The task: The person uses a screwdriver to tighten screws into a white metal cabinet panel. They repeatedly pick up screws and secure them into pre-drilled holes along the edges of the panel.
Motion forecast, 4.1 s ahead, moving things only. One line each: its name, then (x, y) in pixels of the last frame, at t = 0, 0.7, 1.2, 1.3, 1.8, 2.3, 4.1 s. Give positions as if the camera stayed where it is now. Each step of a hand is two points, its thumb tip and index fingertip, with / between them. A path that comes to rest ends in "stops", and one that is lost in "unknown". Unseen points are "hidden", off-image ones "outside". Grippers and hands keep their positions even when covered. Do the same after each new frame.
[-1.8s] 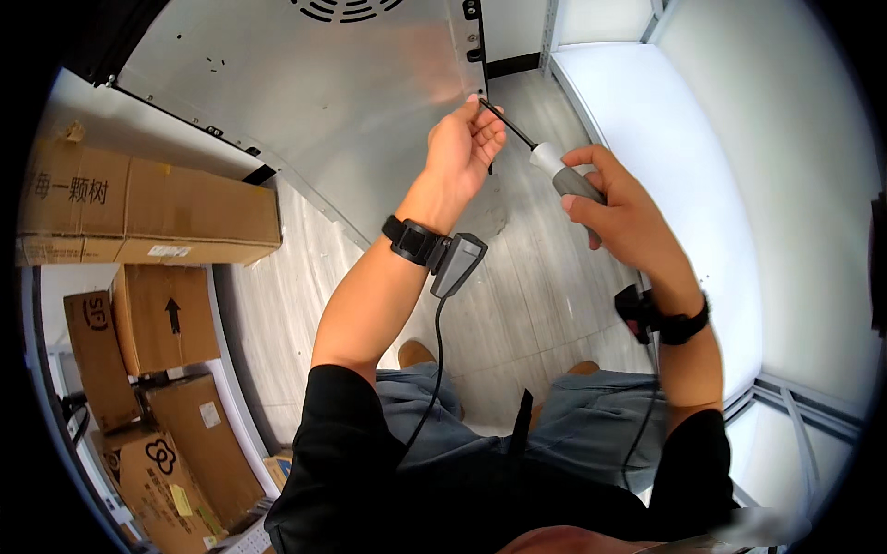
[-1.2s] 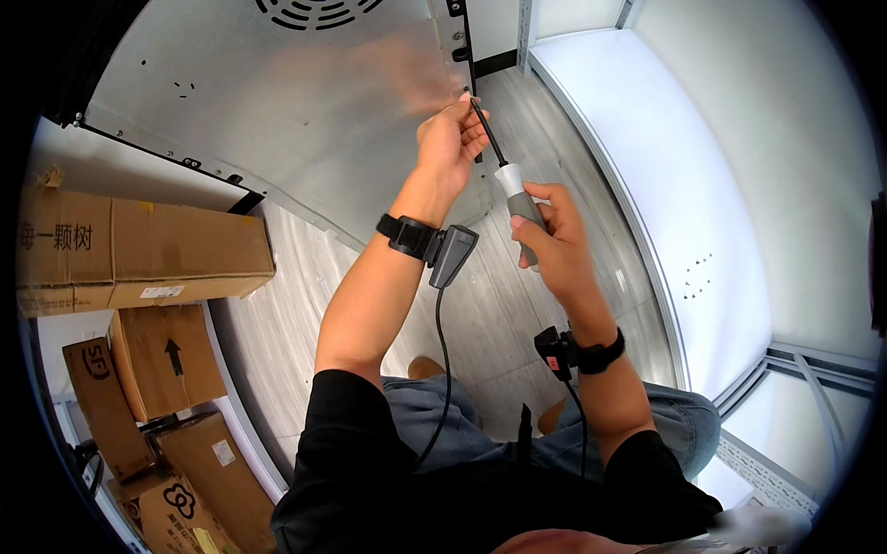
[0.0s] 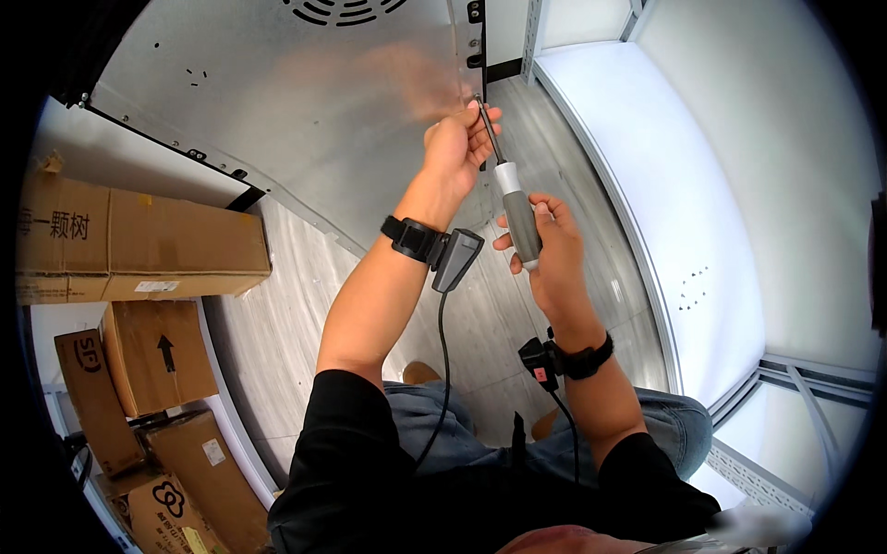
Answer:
gray and white screwdriver: (509, 180) (520, 175) (511, 180) (513, 181) (526, 192) (646, 137) (703, 321)
left hand: (472, 103)/(485, 109) (475, 108)/(487, 109) (476, 100)/(485, 107) (476, 101)/(485, 107) (478, 110)/(487, 114) (504, 123)/(504, 119) (692, 259)/(690, 256)
right hand: (532, 205)/(526, 200) (552, 196)/(535, 197) (542, 198)/(526, 201) (541, 201)/(528, 202) (552, 211)/(545, 211) (673, 157)/(672, 156) (705, 337)/(702, 332)

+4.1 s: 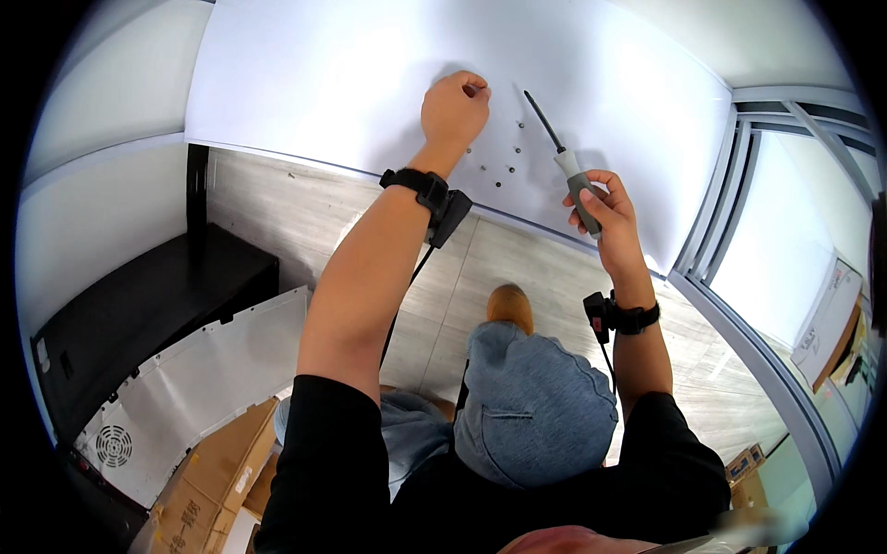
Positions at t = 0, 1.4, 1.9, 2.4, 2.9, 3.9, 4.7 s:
gray and white screwdriver: (568, 165) (244, 391) (239, 470) (256, 450) (250, 452) (243, 445) (242, 446)
small metal screw: (486, 89) (235, 352) (230, 412) (232, 401) (216, 397) (211, 389) (208, 407)
left hand: (484, 92)/(481, 90) (227, 379)/(227, 377) (223, 432)/(224, 430) (226, 419)/(226, 414) (212, 417)/(211, 411) (207, 408)/(209, 404) (207, 409)/(210, 403)
right hand: (584, 191)/(583, 177) (263, 410)/(240, 395) (255, 487)/(240, 480) (274, 464)/(263, 451) (267, 467)/(263, 453) (258, 460)/(256, 445) (252, 458)/(254, 445)

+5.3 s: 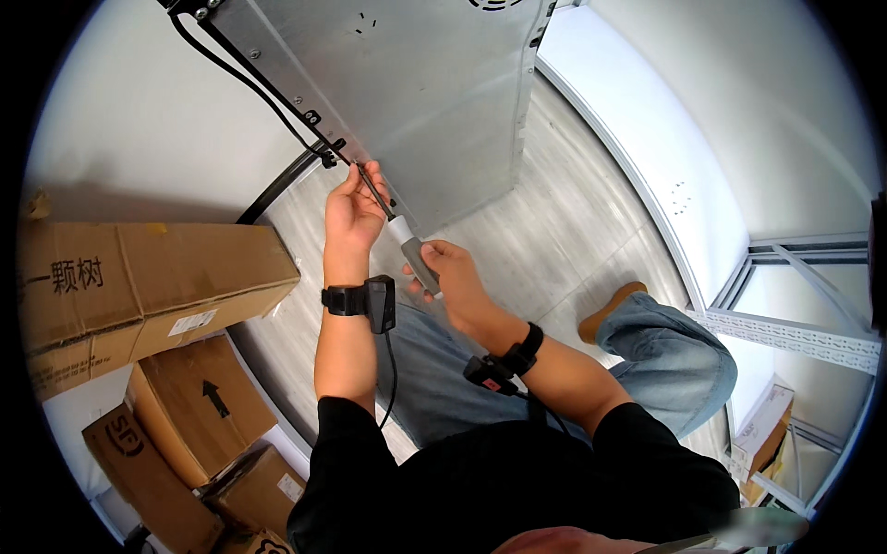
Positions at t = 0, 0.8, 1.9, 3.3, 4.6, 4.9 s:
gray and white screwdriver: (402, 231) (400, 232) (399, 231) (444, 226) (687, 246) (681, 254)
left hand: (350, 165)/(366, 163) (356, 169)/(370, 162) (355, 166)/(372, 163) (355, 167)/(369, 165) (654, 219)/(654, 209) (662, 219)/(661, 210)
right hand: (415, 253)/(413, 255) (415, 244)/(411, 258) (408, 238)/(408, 256) (460, 230)/(454, 242) (690, 258)/(689, 249) (683, 267)/(683, 257)

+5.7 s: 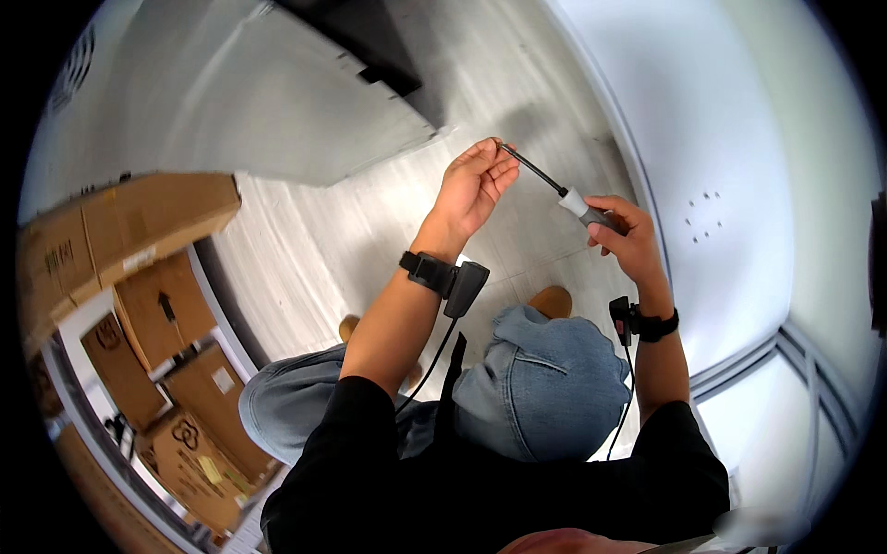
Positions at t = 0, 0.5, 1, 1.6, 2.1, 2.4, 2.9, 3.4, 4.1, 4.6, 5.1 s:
gray and white screwdriver: (574, 202) (452, 179) (421, 173) (414, 170) (416, 170) (422, 164) stops
small metal screw: (499, 143) (399, 172) (410, 169) (400, 123) (407, 118) (407, 113) stops
left hand: (487, 141)/(501, 145) (391, 172)/(402, 170) (406, 171)/(414, 164) (396, 122)/(400, 120) (405, 116)/(398, 116) stops
right hand: (593, 229)/(588, 204) (482, 187)/(469, 173) (440, 178)/(437, 166) (414, 192)/(426, 178) (414, 190)/(424, 176) (419, 182)/(431, 168) (418, 179)/(427, 166) (417, 179)/(431, 179) (424, 173)/(432, 182) (432, 174)/(429, 186) (443, 176)/(435, 189)

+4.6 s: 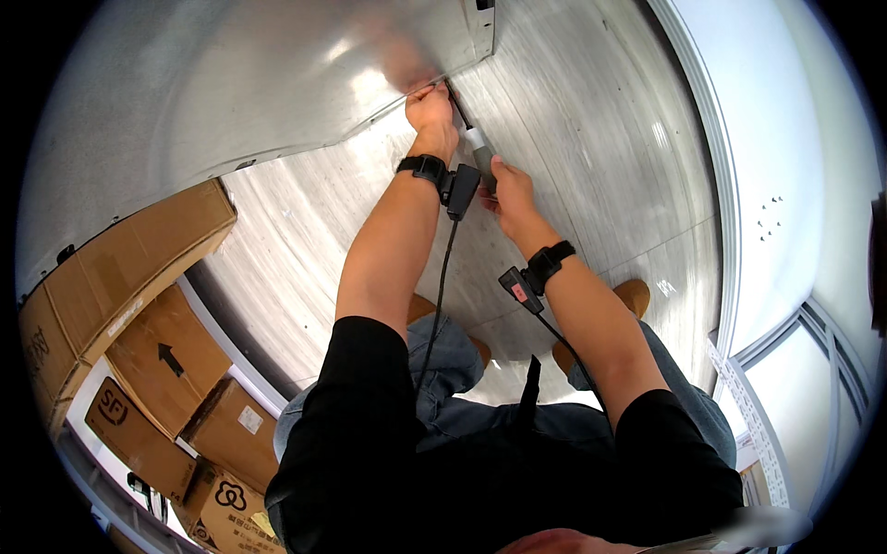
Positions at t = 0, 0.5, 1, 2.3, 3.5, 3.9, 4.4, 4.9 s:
gray and white screwdriver: (477, 140) (478, 139) (479, 138) (475, 135) (780, 263) (730, 281) (727, 260) (626, 188)
small metal screw: hidden hidden hidden hidden (766, 227) (748, 209) (736, 191) (553, 141)
left hand: (442, 87)/(431, 87) (443, 89)/(432, 86) (445, 89)/(434, 87) (446, 88)/(434, 85) (751, 214)/(750, 203) (734, 212)/(740, 204) (728, 184)/(723, 184) (533, 136)/(544, 134)
right hand: (494, 157)/(485, 169) (505, 158)/(491, 173) (504, 159)/(492, 173) (496, 158)/(480, 177) (786, 285)/(776, 276) (730, 300)/(723, 287) (729, 280)/(725, 265) (648, 208)/(640, 192)

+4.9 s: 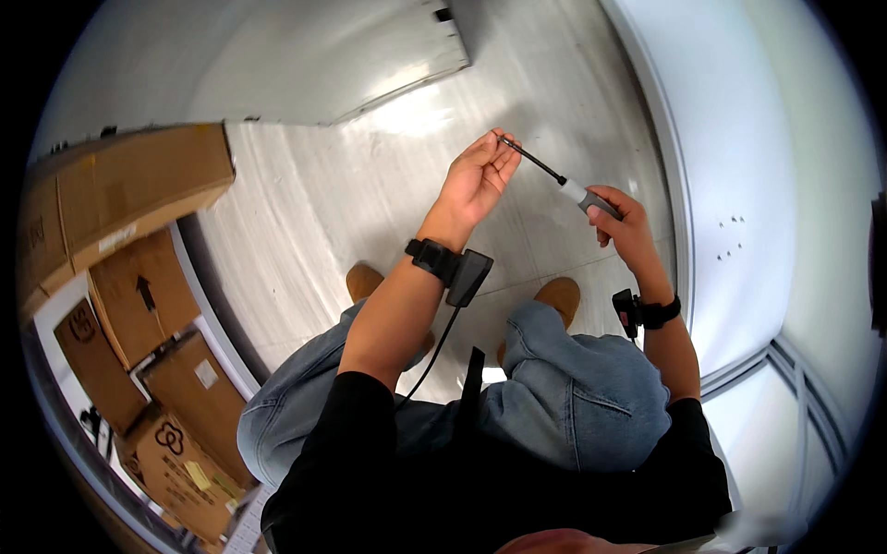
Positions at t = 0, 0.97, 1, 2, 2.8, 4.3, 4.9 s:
gray and white screwdriver: (572, 190) (404, 132) (403, 135) (397, 165) (391, 165) stops
small metal screw: (502, 137) (364, 134) (364, 133) (373, 114) stops
left hand: (489, 134)/(499, 133) (365, 136)/(371, 131) (365, 135)/(372, 131) (374, 117)/(378, 117) stops
right hand: (591, 209)/(587, 196) (428, 141)/(435, 119) (426, 143)/(434, 122) (401, 179)/(405, 183) (393, 180)/(397, 188) (401, 173)/(393, 190) (409, 165)/(395, 186)

